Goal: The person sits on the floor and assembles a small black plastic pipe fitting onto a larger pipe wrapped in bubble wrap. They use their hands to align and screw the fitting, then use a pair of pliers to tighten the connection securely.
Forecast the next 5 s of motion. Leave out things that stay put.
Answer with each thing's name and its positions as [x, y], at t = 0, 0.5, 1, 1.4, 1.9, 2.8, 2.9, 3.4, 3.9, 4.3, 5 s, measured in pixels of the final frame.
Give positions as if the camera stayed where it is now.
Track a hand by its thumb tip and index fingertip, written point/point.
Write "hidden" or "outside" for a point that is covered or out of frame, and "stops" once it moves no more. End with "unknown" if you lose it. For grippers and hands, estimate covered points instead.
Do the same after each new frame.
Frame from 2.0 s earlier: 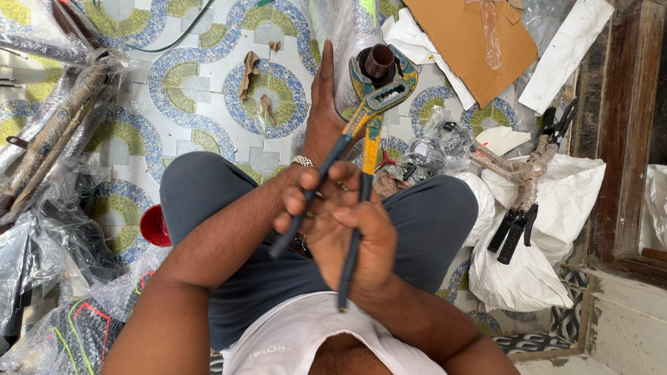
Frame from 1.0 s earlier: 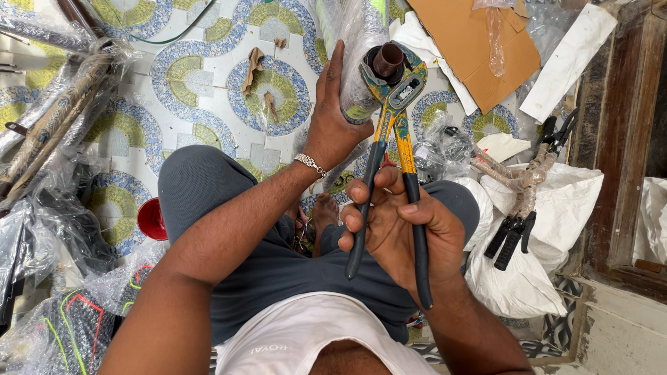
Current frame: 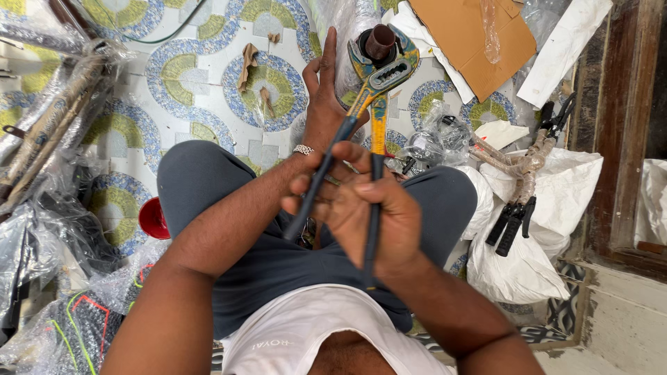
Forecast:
yellow and blue pliers: [365, 125] [381, 130] [375, 128] [331, 110] [394, 142] [384, 129] [383, 128] [363, 131] [328, 102] [444, 167] [399, 197]
bubble-wrapped bicycle frame with brown tube: [354, 54] [356, 61] [355, 62] [361, 50] [357, 66] [358, 64] [358, 63] [352, 65] [363, 79] [335, 89] [334, 71]
wide black threaded collar: [377, 50] [379, 50] [376, 51] [388, 44] [381, 53] [378, 51] [378, 49] [371, 51] hidden hidden [318, 45]
left hand: [372, 110]/[331, 34] [383, 110]/[332, 34] [384, 108]/[330, 35] [366, 109]/[346, 37] [361, 114]/[332, 34] [362, 116]/[332, 38] [363, 117]/[333, 38] [380, 104]/[329, 37] [329, 132]/[316, 114] [345, 97]/[323, 69] [344, 90]/[302, 43]
right hand: [363, 186]/[335, 151] [389, 190]/[361, 167] [376, 189]/[360, 170] [282, 155]/[294, 148] [414, 205]/[377, 179] [395, 191]/[371, 168] [390, 189]/[370, 166] [358, 183]/[359, 176] [301, 134]/[302, 143] [417, 211]/[419, 193] [395, 213]/[400, 207]

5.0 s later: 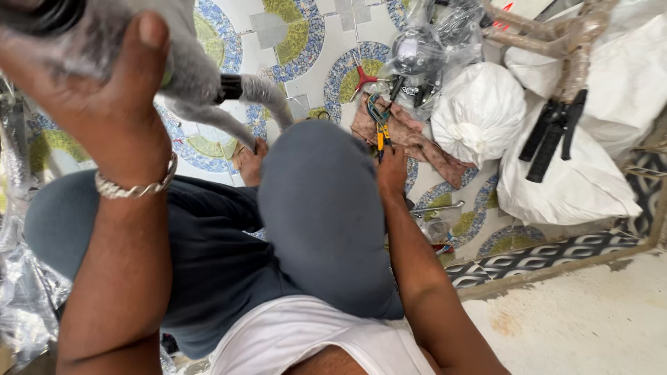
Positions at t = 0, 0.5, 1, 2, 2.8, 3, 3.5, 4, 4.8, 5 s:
bubble-wrapped bicycle frame with brown tube: [120, 42] [113, 58] outside outside outside outside outside outside outside outside
wide black threaded collar: [42, 12] [31, 89] outside outside outside outside outside [16, 72] [21, 53] [25, 46]
thin black washer ring: [322, 116] [318, 126] [322, 55] outside [46, 43] [32, 41] [19, 39] [63, 20] hidden hidden
small black threaded nut fitting: [297, 126] [297, 126] [297, 126] [297, 126] [297, 126] [302, 108] [331, 8] outside outside outside
left hand: [152, 70]/[22, 18] [135, 86]/[56, 55] [91, 61]/outside outside outside outside outside outside [9, 57]/outside [16, 50]/outside
right hand: [381, 156]/[387, 147] [321, 131]/[317, 118] [311, 49]/[318, 44] outside [314, 126]/[311, 105] [309, 143]/[297, 123] [325, 5]/outside outside [46, 68]/outside [30, 73]/outside

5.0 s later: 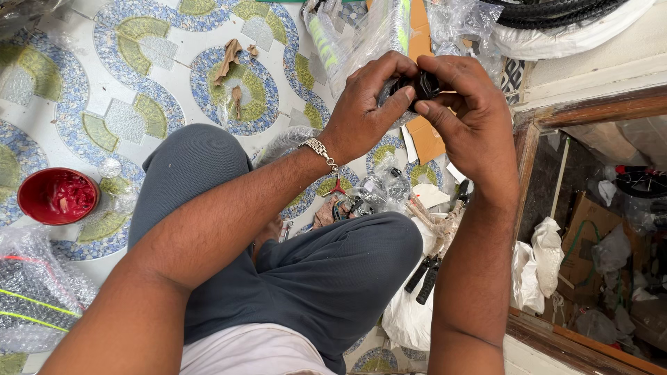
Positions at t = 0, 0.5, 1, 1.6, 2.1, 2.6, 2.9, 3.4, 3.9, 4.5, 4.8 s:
bubble-wrapped bicycle frame with brown tube: [388, 57] [387, 56] [389, 61] [390, 63] [392, 66] [393, 67] [397, 68] [399, 70] stops
small black threaded nut fitting: [428, 84] [425, 85] [433, 85] [435, 84] [435, 84] [440, 86] [444, 86] [446, 86] stops
left hand: [412, 93]/[410, 77] [411, 91]/[409, 77] [409, 87]/[416, 79] [416, 85]/[413, 79] [415, 85]/[420, 75] [411, 81]/[420, 77] [413, 82]/[419, 80] [418, 86]/[420, 84] [416, 86]/[423, 77] [418, 88]/[423, 77] [417, 86]/[430, 73]
right hand: [418, 103]/[423, 62] [411, 105]/[422, 63] [408, 109]/[428, 64] [421, 102]/[433, 66] [413, 100]/[435, 76] [410, 103]/[453, 55] [415, 101]/[434, 70] [415, 103]/[436, 70] [413, 100]/[441, 82] [417, 103]/[439, 76] [415, 100]/[441, 82]

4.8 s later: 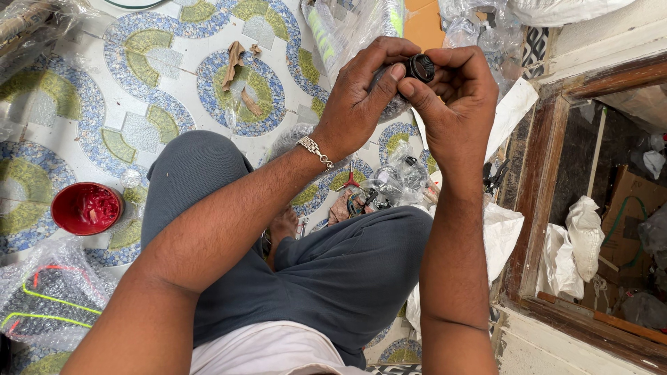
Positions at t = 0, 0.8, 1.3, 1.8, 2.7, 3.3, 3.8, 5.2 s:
bubble-wrapped bicycle frame with brown tube: [384, 54] [381, 55] [383, 59] [382, 64] [377, 79] stops
left hand: [400, 69]/[414, 54] [398, 70]/[402, 64] [396, 69]/[405, 62] [398, 75]/[396, 57] [390, 81]/[392, 51] [389, 81]/[391, 49] [392, 83]/[394, 51] [402, 80]/[399, 59]
right hand: [401, 84]/[428, 62] [399, 85]/[415, 46] [396, 85]/[415, 56] [404, 88]/[409, 57] [412, 94]/[403, 62] [411, 92]/[402, 66] [407, 97]/[411, 62] [406, 98]/[416, 65]

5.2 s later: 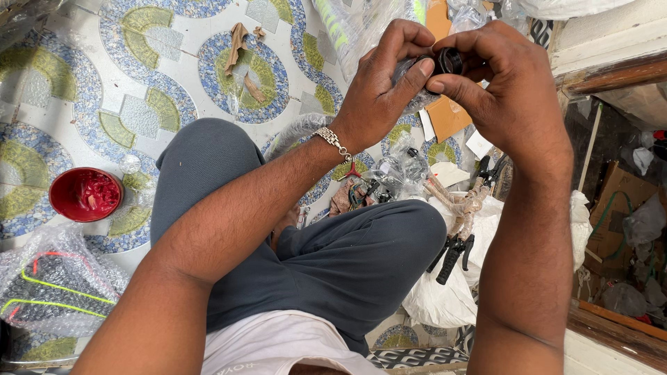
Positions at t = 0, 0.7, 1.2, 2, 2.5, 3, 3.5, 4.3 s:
bubble-wrapped bicycle frame with brown tube: [404, 68] [400, 68] [402, 68] [399, 68] [403, 72] [405, 60] [408, 52] [409, 52]
wide black threaded collar: hidden [431, 77] [431, 76] hidden hidden hidden [424, 64] [422, 62]
left hand: [430, 67]/[426, 44] [428, 62]/[428, 57] [427, 64]/[432, 55] [424, 64]/[429, 57] [431, 72]/[430, 58] [420, 63]/[420, 49] [420, 66]/[410, 47] [420, 64]/[417, 46]
right hand: [433, 87]/[445, 51] [425, 105]/[460, 21] [433, 85]/[458, 56] [442, 90]/[441, 55] [433, 87]/[446, 45] [421, 74]/[436, 44] [436, 74]/[445, 26] [423, 72]/[450, 41]

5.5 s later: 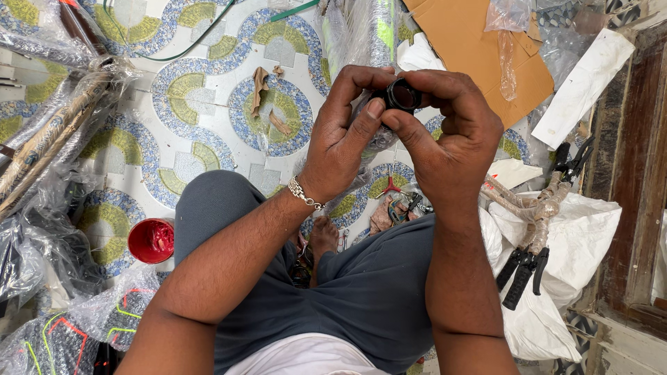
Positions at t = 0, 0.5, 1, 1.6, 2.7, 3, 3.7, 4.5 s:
bubble-wrapped bicycle frame with brown tube: [368, 96] [367, 97] [366, 97] [368, 100] [382, 111] [383, 108] [380, 103] [394, 99]
wide black threaded collar: [388, 103] [388, 109] [389, 108] [388, 107] [399, 105] [395, 108] [392, 109] [406, 110]
small black threaded nut fitting: [403, 96] [403, 95] [404, 95] [404, 95] [416, 103] [421, 99] stops
left hand: [377, 105]/[385, 88] [375, 104]/[385, 81] [376, 106]/[381, 88] [377, 109]/[381, 93] [359, 93]/[364, 79] [360, 94]/[367, 78] [361, 100]/[366, 83] [370, 93]/[373, 80]
right hand: [388, 118]/[412, 87] [396, 128]/[429, 53] [386, 120]/[411, 58] [387, 117]/[422, 65] [373, 104]/[382, 94] [382, 81]/[393, 98] [392, 70]/[391, 96] [397, 110]/[438, 100]

